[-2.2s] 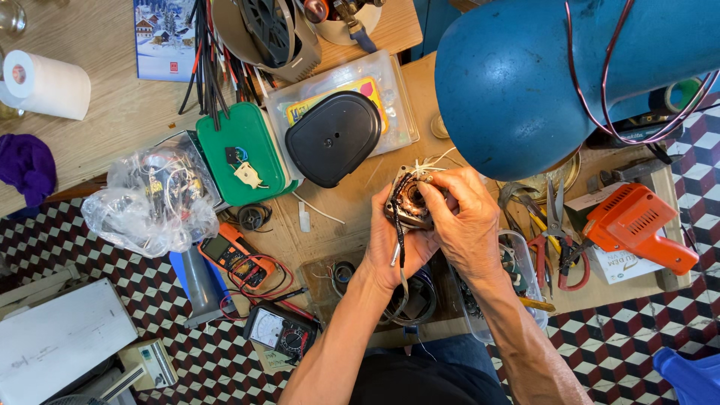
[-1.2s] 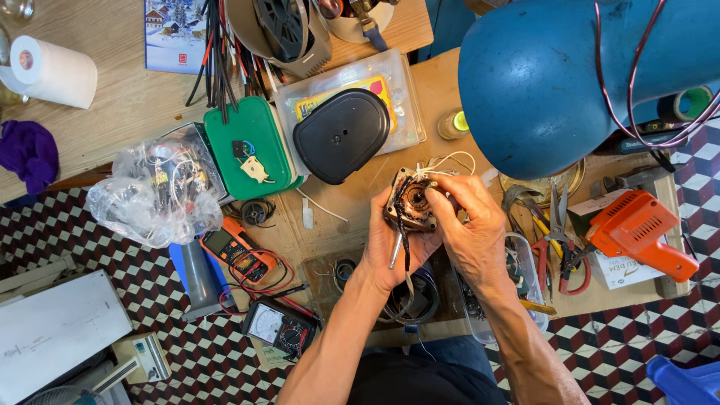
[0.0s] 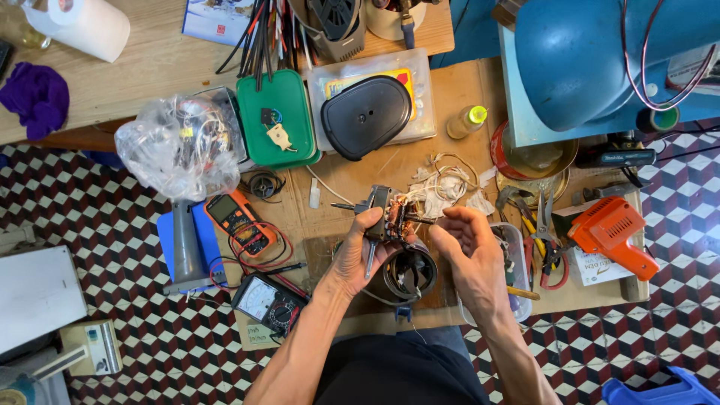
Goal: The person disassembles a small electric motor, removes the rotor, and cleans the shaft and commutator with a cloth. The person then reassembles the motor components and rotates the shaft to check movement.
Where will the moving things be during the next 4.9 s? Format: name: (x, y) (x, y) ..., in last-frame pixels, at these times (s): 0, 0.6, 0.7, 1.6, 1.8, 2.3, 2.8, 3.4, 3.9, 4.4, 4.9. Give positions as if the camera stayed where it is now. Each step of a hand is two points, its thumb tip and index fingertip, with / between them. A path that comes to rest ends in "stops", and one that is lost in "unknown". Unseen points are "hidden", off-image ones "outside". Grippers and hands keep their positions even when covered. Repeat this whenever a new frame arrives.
motor stator with copper windings and wires: (389, 215) (324, 279) (319, 283) (403, 296) (440, 289) (470, 307) (410, 294) (406, 297) (427, 312) (338, 286) (351, 276)
rotor with long steel shaft: (382, 213) (315, 278) (311, 281) (391, 293) (427, 287) (450, 301) (395, 294) (367, 301) (339, 279) (245, 270) (301, 274)
metal motor end bracket with rod: (369, 214) (294, 293) (290, 296) (355, 322) (399, 314) (421, 331) (360, 325) (326, 335) (302, 306) (210, 297) (261, 298)
left hand: (376, 208)/(401, 207) (313, 279)/(330, 267) (305, 283)/(321, 274) (384, 297)/(413, 290) (424, 288)/(450, 290) (455, 316)/(479, 308) (373, 314)/(409, 284) (342, 308)/(380, 285) (311, 281)/(345, 263) (210, 283)/(254, 261) (268, 275)/(305, 259)
right hand: (436, 232)/(445, 212) (388, 324)/(384, 304) (376, 323)/(369, 313) (439, 347)/(473, 296) (449, 318)/(503, 288) (472, 328)/(527, 295) (399, 313)/(466, 251) (396, 322)/(465, 253) (416, 336)/(480, 266) (340, 301)/(334, 251) (364, 298)/(379, 276)

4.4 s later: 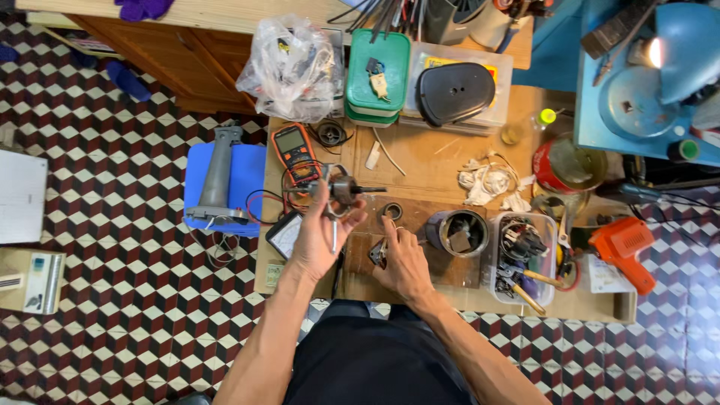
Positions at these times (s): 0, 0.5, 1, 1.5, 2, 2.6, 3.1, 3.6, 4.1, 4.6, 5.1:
rotor with long steel shaft: (344, 189) (395, 202) (509, 204) (521, 182) (526, 181) (527, 194) (536, 207) (527, 195) (523, 181) (501, 172) (507, 183)
metal motor end bracket with rod: (331, 189) (385, 195) (507, 196) (523, 174) (506, 163) (448, 155) (432, 167) (402, 182) (427, 167) stops
left hand: (317, 188)/(345, 188) (373, 191)/(395, 195) (496, 193)/(507, 198) (506, 171)/(512, 176) (496, 160)/(498, 173) (424, 144)/(443, 155) (420, 154)/(426, 172) (386, 171)/(385, 180) (519, 194)/(511, 195) (493, 175)/(500, 182) (506, 186)/(506, 193)
right hand: (376, 270)/(388, 217) (429, 247)/(441, 232) (510, 219)/(521, 196) (518, 198)/(519, 170) (530, 189)/(516, 178) (528, 202)/(523, 194) (543, 218)/(540, 201) (528, 200)/(529, 191) (520, 192)/(538, 166) (553, 182)/(544, 179) (522, 190)/(501, 203)

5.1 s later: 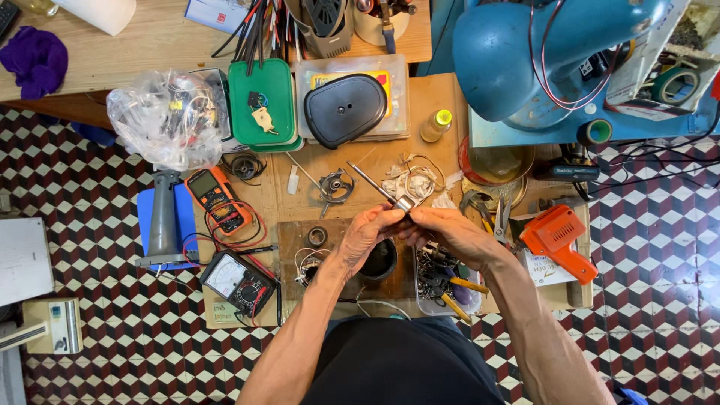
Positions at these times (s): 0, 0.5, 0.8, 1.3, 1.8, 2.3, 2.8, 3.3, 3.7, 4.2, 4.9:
rotor with long steel shaft: (404, 205) (399, 209) (388, 201) (329, 191) (345, 220) (316, 225) (332, 236) (303, 249) (278, 274) (269, 289) (292, 267)
left hand: (397, 213)/(406, 215) (392, 209)/(408, 209) (385, 202)/(395, 204) (335, 194)/(340, 191) (357, 230)/(344, 207) (326, 233)/(318, 217) (339, 248)/(329, 226) (310, 259)/(300, 242) (286, 284)/(275, 268) (278, 296)/(270, 283) (298, 276)/(289, 261)
right hand: (417, 213)/(403, 226) (408, 217)/(392, 227) (393, 212)/(391, 222) (409, 221)/(401, 232) (411, 207)/(405, 210) (412, 217)/(413, 211) (455, 208)/(455, 200) (437, 197)/(439, 189) (387, 205)/(392, 201) (359, 202)/(367, 197) (408, 187)/(413, 187)

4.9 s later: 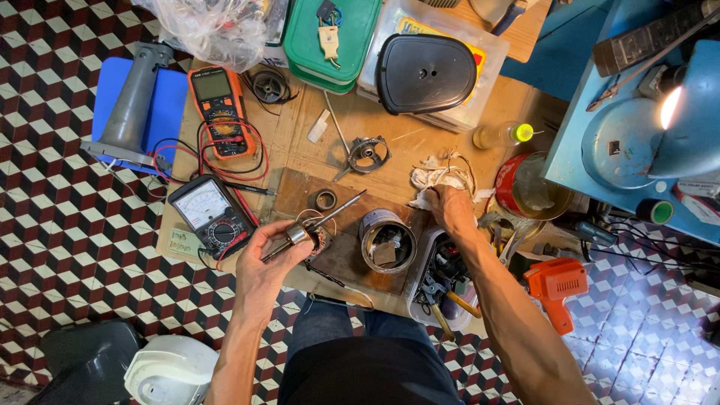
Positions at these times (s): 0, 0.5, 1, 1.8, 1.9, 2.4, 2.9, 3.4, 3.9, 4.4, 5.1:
rotor with long steel shaft: (298, 234) (307, 237) (309, 236) (340, 220) (359, 219) (425, 229) (437, 188) (425, 165) (421, 166) (393, 156) (408, 200)
left hand: (306, 248)/(293, 225) (315, 250)/(303, 228) (318, 250)/(306, 228) (347, 235)/(337, 212) (364, 234)/(355, 210) (423, 250)/(418, 211) (435, 181)/(447, 184) (426, 159)/(427, 159) (419, 154)/(420, 158) (396, 142)/(398, 149) (423, 223)/(420, 186)
right hand: (428, 192)/(430, 193) (404, 193)/(401, 192) (407, 202)/(414, 201) (474, 234)/(474, 224) (477, 244)/(484, 229) (432, 251)/(439, 227) (436, 196)/(418, 204) (434, 207)/(438, 195) (439, 200)/(445, 190) (470, 226)/(468, 218) (467, 197)/(467, 178)

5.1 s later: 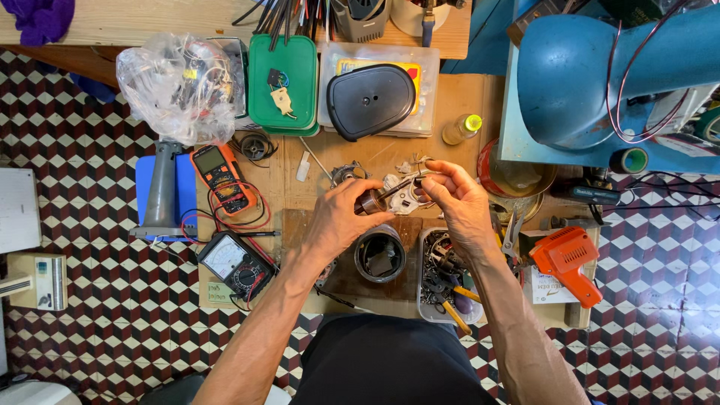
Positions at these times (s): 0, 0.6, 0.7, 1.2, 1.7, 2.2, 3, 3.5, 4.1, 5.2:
rotor with long steel shaft: (371, 201) (368, 207) (367, 208) (371, 209) (363, 208) (321, 208) (312, 194) (328, 187) (363, 209) (371, 218)
small black shaft spacer: (417, 182) hidden hidden hidden hidden (403, 204) (402, 203) (406, 205) (392, 194) (390, 194)
left hand: (390, 218)/(379, 185) (386, 222)/(378, 189) (383, 223)/(376, 189) (384, 224)/(378, 182) (383, 223)/(368, 193) (325, 198)/(319, 194) (303, 186)/(316, 192) (318, 177)/(331, 179) (365, 219)/(359, 194) (387, 238)/(359, 201)
right hand: (428, 182)/(428, 164) (420, 192)/(421, 171) (418, 194)/(418, 173) (391, 207)/(390, 199) (430, 194)/(421, 192) (409, 208)/(410, 204) (402, 209)/(405, 201) (416, 205)/(410, 201) (403, 194)/(394, 184) (399, 208)/(394, 198)

